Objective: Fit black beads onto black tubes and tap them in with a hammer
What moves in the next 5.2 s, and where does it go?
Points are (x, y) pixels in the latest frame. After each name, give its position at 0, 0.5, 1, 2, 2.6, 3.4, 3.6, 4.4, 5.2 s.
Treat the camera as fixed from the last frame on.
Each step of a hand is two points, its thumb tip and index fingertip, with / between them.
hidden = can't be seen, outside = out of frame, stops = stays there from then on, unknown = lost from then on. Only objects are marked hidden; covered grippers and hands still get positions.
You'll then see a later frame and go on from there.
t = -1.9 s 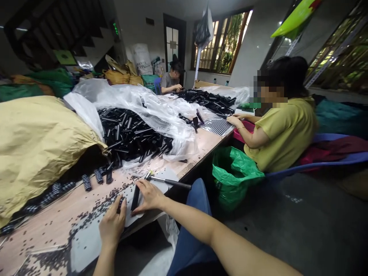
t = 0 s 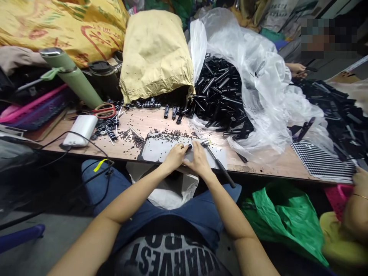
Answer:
small hammer with black grip: (219, 163) (202, 156) (183, 161) (209, 151) (217, 156) (214, 155) stops
black beaded strip: hidden hidden hidden hidden hidden (138, 140) (138, 140) (94, 145) (97, 147)
left hand: (184, 153)/(188, 146) (179, 153)/(185, 148) (187, 158)/(190, 147) (184, 174)/(189, 168) (113, 140)/(114, 142) (134, 151)/(135, 149) (121, 143)/(121, 135) (99, 137)/(105, 143) (103, 144)/(99, 135)
right hand: (187, 159)/(194, 143) (204, 158)/(203, 162) (183, 162)/(184, 168) (207, 152)/(208, 158) (212, 151)/(216, 150) (141, 126)/(146, 130) (141, 128)/(145, 131) (112, 129)/(113, 133) (94, 137)/(100, 141)

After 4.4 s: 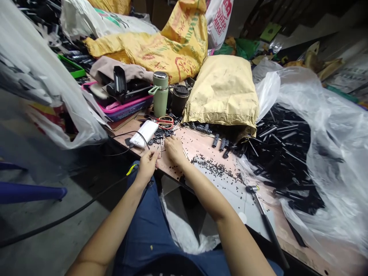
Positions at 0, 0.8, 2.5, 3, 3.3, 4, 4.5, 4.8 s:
black beaded strip: (152, 155) (153, 158) (145, 155) (145, 154) (142, 154) (152, 156) (157, 158) (160, 150)
left hand: (160, 151)/(159, 155) (158, 156)/(156, 146) (150, 154)/(150, 147) (150, 151)/(151, 147) (147, 151)/(148, 148) (156, 155)/(156, 148) (162, 156)/(161, 147) (164, 151)/(162, 142)
right hand: (166, 142)/(164, 145) (158, 150)/(158, 153) (150, 147)/(148, 147) (152, 145)/(153, 145) (150, 147)/(149, 145) (156, 148)/(158, 149) (160, 151)/(158, 151) (161, 139)/(158, 136)

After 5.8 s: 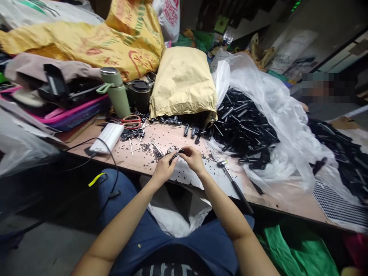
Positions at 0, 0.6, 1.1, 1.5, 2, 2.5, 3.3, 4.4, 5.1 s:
small hammer with black grip: (233, 184) (233, 184) (233, 184) (233, 184) (233, 184) (233, 184) (230, 189) (239, 181) (250, 189)
black beaded strip: (174, 157) (201, 168) (200, 166) (200, 163) (202, 178) (206, 174) hidden hidden hidden
black tube: hidden hidden (221, 158) (204, 172) (206, 175) (209, 172) (205, 175) hidden hidden
black beaded strip: (186, 130) (186, 130) (186, 130) (186, 130) (186, 130) (186, 130) (186, 130) (186, 130) (183, 139)
left hand: (177, 157)/(178, 151) (205, 170)/(205, 161) unknown
right hand: (179, 154)/(180, 149) (210, 172)/(203, 165) (220, 159)/(216, 157) (198, 182)/(206, 155) (198, 192)/(212, 161) (199, 184)/(211, 165) (229, 193)/(227, 197) (232, 178)/(234, 177) (198, 144)/(195, 144)

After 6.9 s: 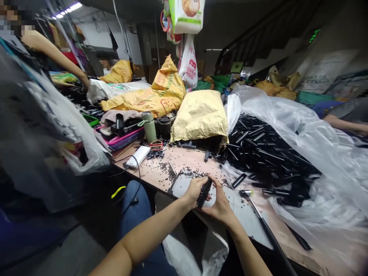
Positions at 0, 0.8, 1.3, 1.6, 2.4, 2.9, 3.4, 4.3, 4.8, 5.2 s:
small hammer with black grip: (264, 225) (264, 225) (264, 225) (264, 225) (264, 225) (264, 225) (262, 220) (222, 211) (259, 215) (261, 218)
black beaded strip: (202, 194) (207, 201) (206, 200) (206, 200) (206, 197) (208, 199) hidden hidden hidden hidden
black tube: (206, 192) (210, 198) (209, 198) (209, 198) (209, 195) (211, 198) (214, 199) hidden hidden hidden
left hand: (210, 177)/(212, 183) (215, 183)/(217, 187) (211, 184)/(215, 189) (213, 183)/(217, 190) (214, 183)/(216, 188) (214, 189)/(217, 188) (208, 199)/(215, 196) (210, 203)/(216, 197) (207, 159)/(205, 152) (206, 160)/(205, 154)
right hand: (203, 205)/(211, 178) (206, 209)/(216, 184) (204, 208)/(214, 185) (203, 208)/(214, 185) (202, 209)/(215, 183) (202, 208)/(216, 186) (261, 222)/(263, 227) (225, 219)/(224, 226) (253, 210)/(255, 209) (239, 184)/(234, 183)

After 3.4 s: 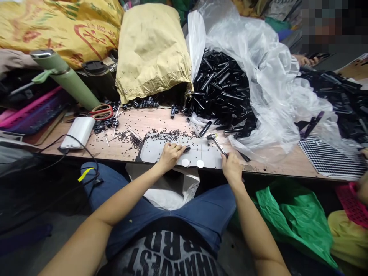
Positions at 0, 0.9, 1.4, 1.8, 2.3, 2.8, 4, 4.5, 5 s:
small hammer with black grip: (224, 154) (192, 158) (222, 150) (223, 152) stops
black beaded strip: (173, 112) (173, 112) (173, 107) (173, 109) (169, 133) (172, 138) (175, 147) (176, 153) hidden
black tube: (205, 129) (205, 129) (205, 129) (207, 130) (181, 126) (188, 143) (179, 146) (180, 150) (185, 148)
left hand: (180, 151)/(186, 146) (183, 154)/(188, 147) (174, 112)/(171, 105) (174, 114)/(172, 107) (182, 135)/(176, 138) (174, 144)/(174, 137) (177, 132)/(182, 135) (183, 135)/(184, 141) (182, 151)/(186, 146)
right hand: (224, 154)/(225, 156) (195, 163)/(195, 167) (218, 147)/(220, 146) (207, 129)/(203, 130) (177, 139)/(188, 117) (188, 149)/(195, 131) (176, 165)/(182, 131) (176, 163)/(181, 134) (221, 156)/(224, 154)

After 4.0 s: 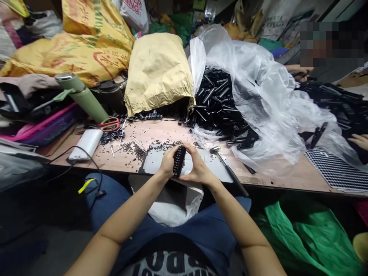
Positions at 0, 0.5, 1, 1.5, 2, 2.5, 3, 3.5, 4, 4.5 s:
small hammer with black grip: (228, 169) (228, 169) (227, 167) (206, 169) (191, 174) (186, 177) (216, 159) stops
pale yellow woven sack: (159, 75) (159, 75) (159, 75) (159, 75) (159, 75) (159, 75) (159, 75) (159, 75) (160, 74) (166, 71)
black tube: (181, 159) (182, 163) (187, 161) (187, 161) (176, 163) (187, 162) (178, 192) hidden hidden hidden
left hand: (179, 145)/(184, 148) (185, 147)/(187, 154) (184, 164)/(188, 158) (185, 166)/(188, 159) (199, 182)/(191, 157) (192, 175)/(190, 159) (175, 182)/(176, 172) (128, 131)/(127, 127) (135, 105)/(134, 105) (140, 80)/(140, 84)
right hand: (179, 178)/(184, 144) (178, 176)/(183, 147) (224, 169)/(227, 167) (209, 175)/(208, 182) (195, 174)/(196, 181) (190, 180)/(191, 185) (216, 162)/(220, 162) (210, 160)/(216, 155) stops

